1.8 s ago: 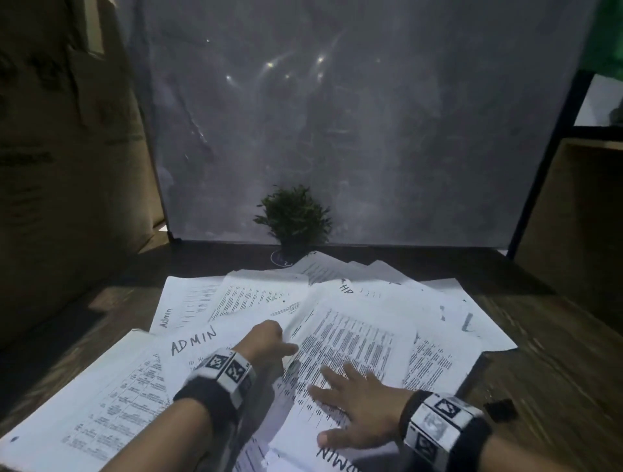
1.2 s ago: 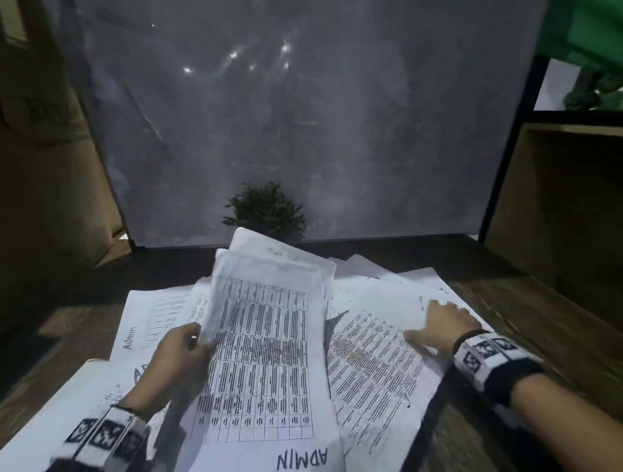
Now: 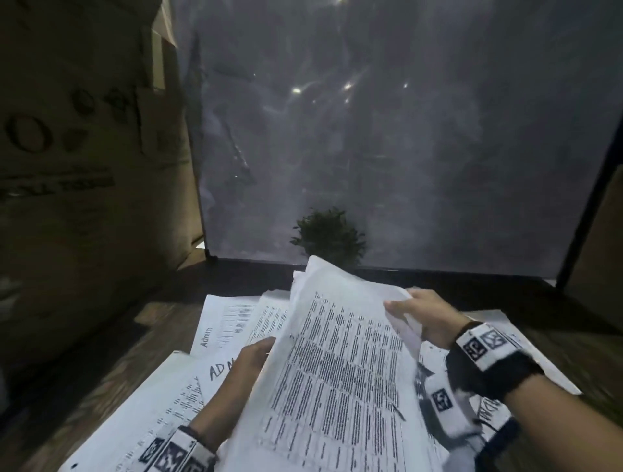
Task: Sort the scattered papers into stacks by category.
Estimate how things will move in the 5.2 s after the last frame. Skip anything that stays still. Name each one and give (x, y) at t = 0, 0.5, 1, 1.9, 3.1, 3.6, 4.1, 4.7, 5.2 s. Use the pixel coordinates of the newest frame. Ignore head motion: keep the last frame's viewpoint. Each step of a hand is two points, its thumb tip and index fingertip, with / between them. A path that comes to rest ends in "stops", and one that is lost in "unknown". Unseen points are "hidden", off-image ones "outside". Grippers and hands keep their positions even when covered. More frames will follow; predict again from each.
stack of printed papers: (336, 380) (332, 330) (332, 358) (330, 258) (196, 266) (177, 272) (180, 324) stops
sheets with large black ADMIN heading: hidden hidden hidden hidden (298, 416) (330, 388) (362, 245) (317, 362) (322, 418)
left hand: (277, 358)/(288, 365) (302, 309)/(294, 301) (306, 295)/(298, 292) (290, 246)/(282, 234) (171, 253)/(171, 250) (156, 263)/(164, 288) (153, 311)/(153, 330) (163, 313)/(161, 325) (152, 315)/(152, 323)
right hand: (388, 308)/(388, 309) (376, 245)/(398, 210) (367, 297)/(369, 268) (371, 243)/(376, 242) (335, 382)/(343, 377) (364, 362)/(365, 340) (398, 227)/(415, 238) (336, 320)/(338, 317) (327, 365)/(315, 356)

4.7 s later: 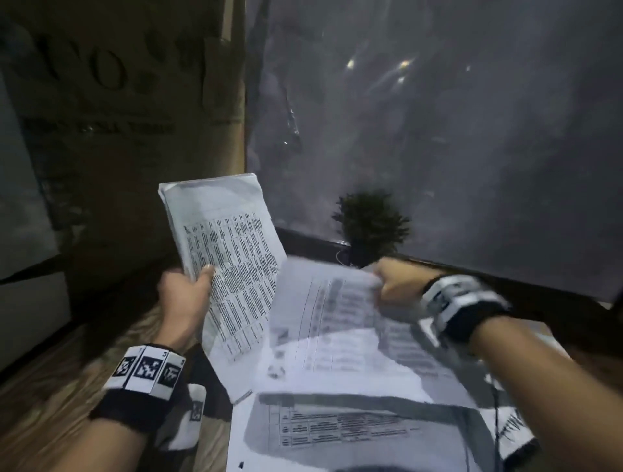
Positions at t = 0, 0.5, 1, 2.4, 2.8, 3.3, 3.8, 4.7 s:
stack of printed papers: (229, 277) (230, 274) (249, 243) (395, 282) (388, 276) (337, 256) (294, 238) (262, 219)
sheets with large black ADMIN heading: (350, 336) (346, 389) (407, 255) hidden hidden hidden hidden hidden
sheets with red Admin heading: (429, 331) (429, 331) hidden hidden hidden (432, 371) (425, 379) (363, 350)
left hand: (211, 262)/(207, 273) (202, 262)/(200, 271) (227, 234)/(228, 245) (372, 245)/(351, 216) (365, 238)/(354, 223) (317, 248)/(318, 249) (284, 236)/(277, 243) (249, 219)/(238, 224)
right hand: (376, 299)/(377, 297) (358, 341)/(346, 330) (458, 239)/(480, 243) (434, 241)/(488, 204) (437, 253)/(446, 230) (437, 346)/(453, 335) (452, 384)/(486, 361) (374, 312)/(373, 314)

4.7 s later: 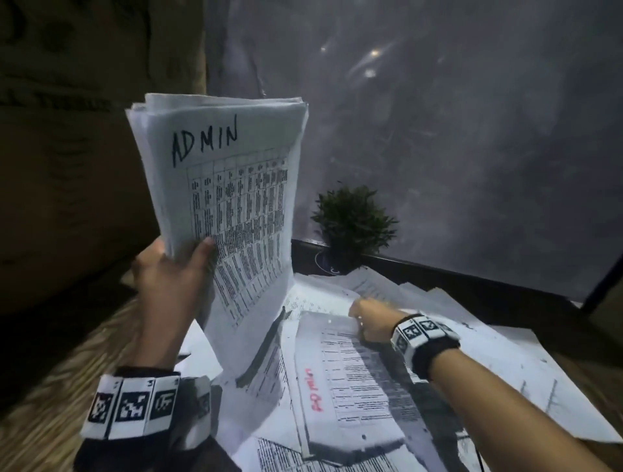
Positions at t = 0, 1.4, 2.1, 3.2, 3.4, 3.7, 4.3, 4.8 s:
stack of printed papers: (229, 229) (210, 235) (375, 285) (383, 301) (380, 289) (332, 268) (283, 231) (288, 242)
sheets with red Admin heading: (355, 384) (383, 251) hidden hidden hidden hidden hidden hidden
sheets with small black ADMIN heading: hidden hidden hidden hidden hidden (416, 455) (425, 385) (459, 387)
left hand: (211, 230)/(196, 235) (198, 237)/(192, 249) (355, 267)/(333, 263) (348, 275)/(343, 295) (361, 273)/(346, 282) (288, 271)/(295, 296) (253, 244)/(248, 262) (259, 245)/(245, 269)
right hand: (363, 330)/(361, 333) (427, 235)/(426, 229) (428, 267)/(427, 254) (448, 276)/(456, 247) (435, 269)/(435, 249) (364, 419)/(387, 391) (473, 386)/(485, 394) (522, 383)/(520, 376)

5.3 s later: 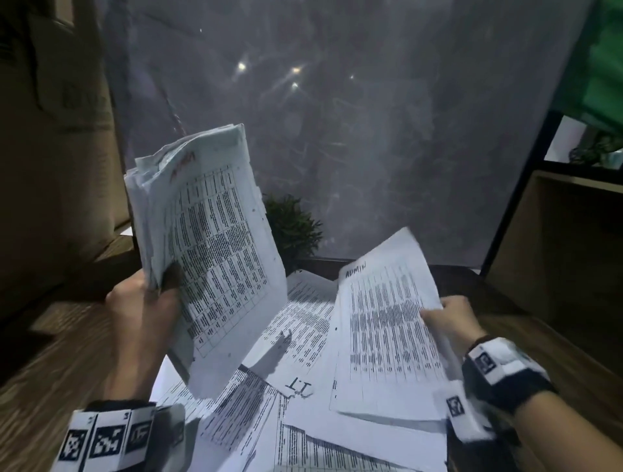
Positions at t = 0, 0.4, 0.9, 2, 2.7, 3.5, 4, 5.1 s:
stack of printed papers: (211, 258) (207, 261) (210, 278) (297, 338) (329, 308) (309, 302) (315, 280) (322, 317)
sheets with small black ADMIN heading: (387, 331) (344, 329) (314, 327) (316, 305) hidden hidden hidden hidden
left hand: (180, 258)/(172, 276) (174, 261)/(174, 280) (177, 267)/(169, 291) (247, 273)/(273, 295) (299, 273)/(296, 272) (266, 244)/(261, 215) (244, 275)/(232, 264) (276, 302)/(255, 295)
right hand: (426, 316)/(425, 317) (384, 329)/(379, 322) (346, 325)/(349, 317) (361, 287)/(356, 283) (368, 267)/(378, 249) (356, 264)/(363, 268) (389, 287)/(390, 275) (376, 304)/(406, 239)

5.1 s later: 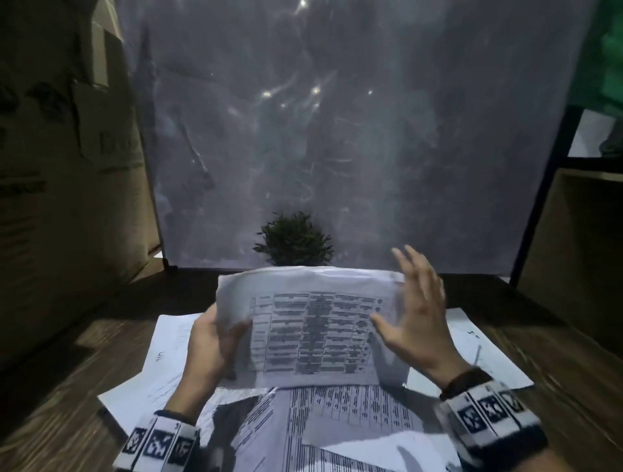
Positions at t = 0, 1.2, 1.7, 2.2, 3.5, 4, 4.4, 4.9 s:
stack of printed papers: (311, 329) (180, 239) (162, 251) (188, 259) (197, 280) (224, 289) (310, 342) (315, 299)
sheets with Task list heading: (255, 414) (255, 414) (238, 354) (364, 376) (312, 408) (263, 325) hidden hidden
left hand: (260, 315)/(249, 309) (165, 272)/(161, 287) (151, 273)/(145, 286) (171, 277)/(169, 279) (174, 291)/(173, 305) (224, 292)/(216, 312) (265, 326)/(274, 329) (280, 291)/(266, 277)
right hand: (370, 316)/(396, 250) (306, 362)/(321, 346) (308, 329)/(307, 320) (419, 343)/(427, 344) (374, 375)/(376, 349) (372, 264)/(373, 256) (359, 285)/(356, 277) (349, 260)/(379, 224)

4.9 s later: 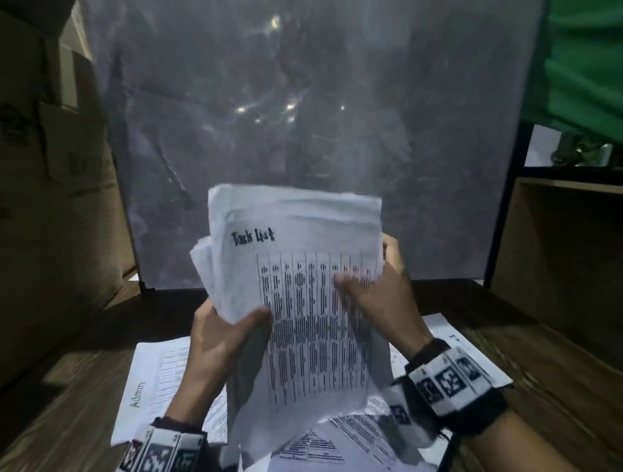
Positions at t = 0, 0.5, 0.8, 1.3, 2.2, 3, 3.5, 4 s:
stack of printed papers: (304, 316) (305, 290) (310, 320) (314, 315) (308, 323) (289, 323) (291, 355) (295, 337)
left hand: (269, 310)/(254, 297) (275, 279)/(261, 276) (286, 306)/(255, 276) (290, 291)/(255, 261) (281, 303)/(264, 289) (203, 302)/(199, 302) (218, 339)/(201, 329) (246, 297)/(256, 283)
right hand: (335, 276)/(361, 239) (362, 258)/(359, 248) (349, 288)/(368, 268) (347, 282)/(373, 248) (346, 305)/(355, 288) (362, 309)/(368, 289) (362, 330)/(370, 310) (320, 302)/(310, 287)

